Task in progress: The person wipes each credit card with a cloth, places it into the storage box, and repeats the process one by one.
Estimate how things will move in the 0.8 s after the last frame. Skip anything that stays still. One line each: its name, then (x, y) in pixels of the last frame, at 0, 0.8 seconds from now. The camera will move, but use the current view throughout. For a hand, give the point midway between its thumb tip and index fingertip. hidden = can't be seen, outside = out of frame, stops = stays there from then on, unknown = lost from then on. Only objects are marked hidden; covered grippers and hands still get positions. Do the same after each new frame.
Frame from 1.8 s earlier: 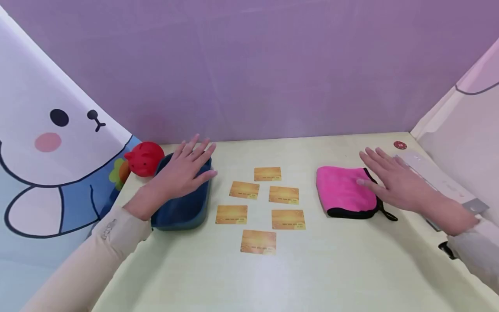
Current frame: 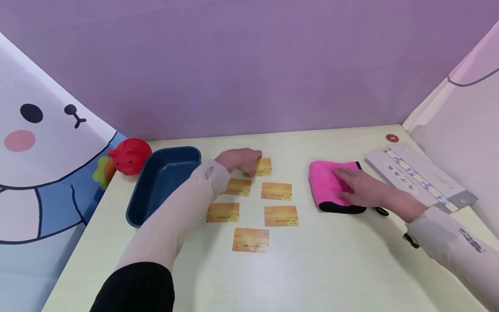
gold credit card: (260, 167) (276, 143)
left hand: (254, 169) (270, 136)

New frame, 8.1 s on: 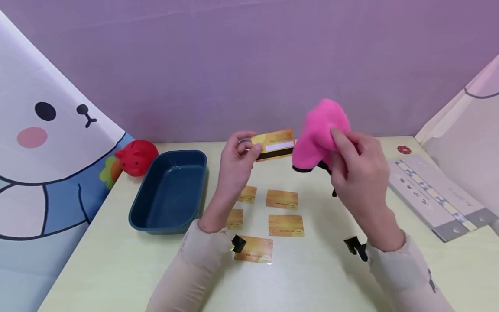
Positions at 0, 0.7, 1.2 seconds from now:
pink cloth with black trim: (321, 136) (285, 158) (288, 155)
left hand: (258, 141) (277, 155) (278, 156)
right hand: (331, 139) (289, 162) (292, 159)

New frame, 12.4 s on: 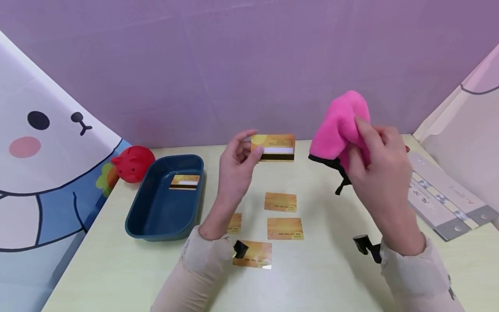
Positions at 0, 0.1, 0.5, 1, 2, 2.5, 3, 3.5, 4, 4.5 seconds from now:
pink cloth with black trim: (340, 130) (336, 130) (298, 151) (301, 151) (319, 143) (286, 164) (295, 158) (316, 148) (326, 144) hidden
gold credit card: (273, 147) (276, 148) hidden hidden (282, 153) (282, 155) (283, 157) (284, 159) (264, 145) hidden
left hand: (259, 140) (261, 142) (280, 156) (282, 157) (270, 147) (280, 159) (280, 159) (272, 153) (244, 139) unknown
right hand: (355, 130) (351, 132) (306, 153) (308, 152) (332, 142) (292, 167) (301, 160) (328, 145) (338, 142) unknown

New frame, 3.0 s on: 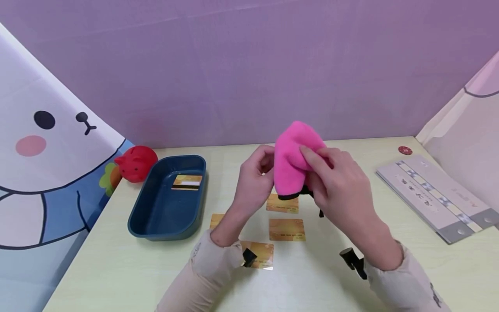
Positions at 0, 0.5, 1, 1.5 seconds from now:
pink cloth with black trim: (297, 159) (318, 149) (328, 146) hidden
gold credit card: (285, 157) (286, 160) (266, 146) hidden
left hand: (282, 160) (274, 153) (247, 140) unknown
right hand: (303, 161) (330, 146) (340, 143) unknown

